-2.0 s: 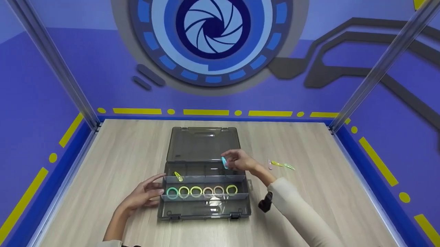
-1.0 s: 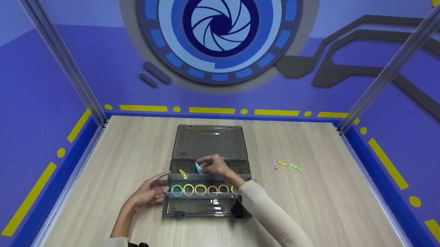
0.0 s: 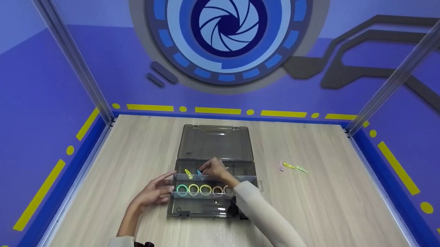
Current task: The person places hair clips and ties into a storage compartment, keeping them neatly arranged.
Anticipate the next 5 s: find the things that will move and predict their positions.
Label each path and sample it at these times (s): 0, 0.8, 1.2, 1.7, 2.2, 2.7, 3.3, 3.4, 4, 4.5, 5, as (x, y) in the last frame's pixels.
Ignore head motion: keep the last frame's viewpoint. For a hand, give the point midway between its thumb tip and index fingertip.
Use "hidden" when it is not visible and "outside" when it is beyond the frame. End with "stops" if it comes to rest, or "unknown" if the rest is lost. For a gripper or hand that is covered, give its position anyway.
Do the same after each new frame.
light green snap hair clip: (302, 169) (302, 169) (302, 169) (302, 169) (302, 169) (301, 168) (299, 171) (297, 172) (296, 174) (296, 177) (297, 178)
right hand: (206, 174) (215, 169) (230, 164) (265, 163) (299, 164) (308, 170) (305, 171) (302, 172) (299, 174) (299, 178) (297, 179)

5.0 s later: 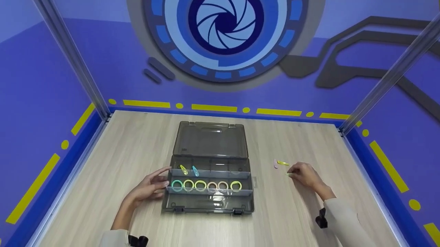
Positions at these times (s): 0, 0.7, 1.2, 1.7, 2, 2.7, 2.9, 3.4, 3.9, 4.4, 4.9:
light green snap hair clip: (290, 174) (284, 167) (272, 161) (259, 162) (249, 161) (229, 158) (221, 160) (209, 166) (207, 171) stops
right hand: (291, 176) (286, 169) (275, 164) (260, 163) (251, 162) (231, 159) (224, 161) (213, 168) (212, 170) (211, 170) (216, 168)

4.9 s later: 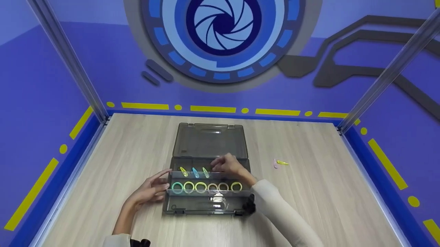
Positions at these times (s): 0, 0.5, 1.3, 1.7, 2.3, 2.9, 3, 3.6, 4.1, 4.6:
pink snap hair clip: (276, 164) (276, 164) (276, 164) (276, 164) (275, 165) (276, 168) (276, 168) (278, 167) (273, 162) (263, 160)
right hand: (216, 170) (235, 162) (276, 163) (279, 165) (277, 165) (277, 169) (278, 170) (280, 167) (277, 163) (265, 161)

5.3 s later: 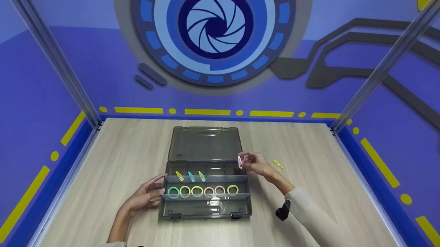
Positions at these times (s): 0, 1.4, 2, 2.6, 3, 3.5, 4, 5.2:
pink snap hair clip: (240, 162) (215, 172) stops
right hand: (243, 163) (219, 173) (220, 175) (221, 174) (222, 174) (243, 160) (281, 156) (279, 170)

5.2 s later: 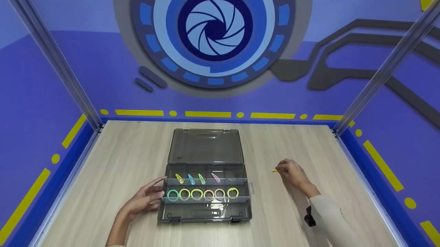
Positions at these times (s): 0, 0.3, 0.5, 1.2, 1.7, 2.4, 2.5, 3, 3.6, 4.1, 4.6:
yellow snap hair clip: (276, 170) (274, 170) (273, 169) (274, 168) (274, 171) (259, 164) (257, 165) (252, 167) (239, 169) (231, 169) (228, 174)
right hand: (280, 173) (278, 173) (278, 172) (276, 170) (277, 173) (260, 167) (259, 168) (254, 169) (241, 172) (234, 171) (231, 175)

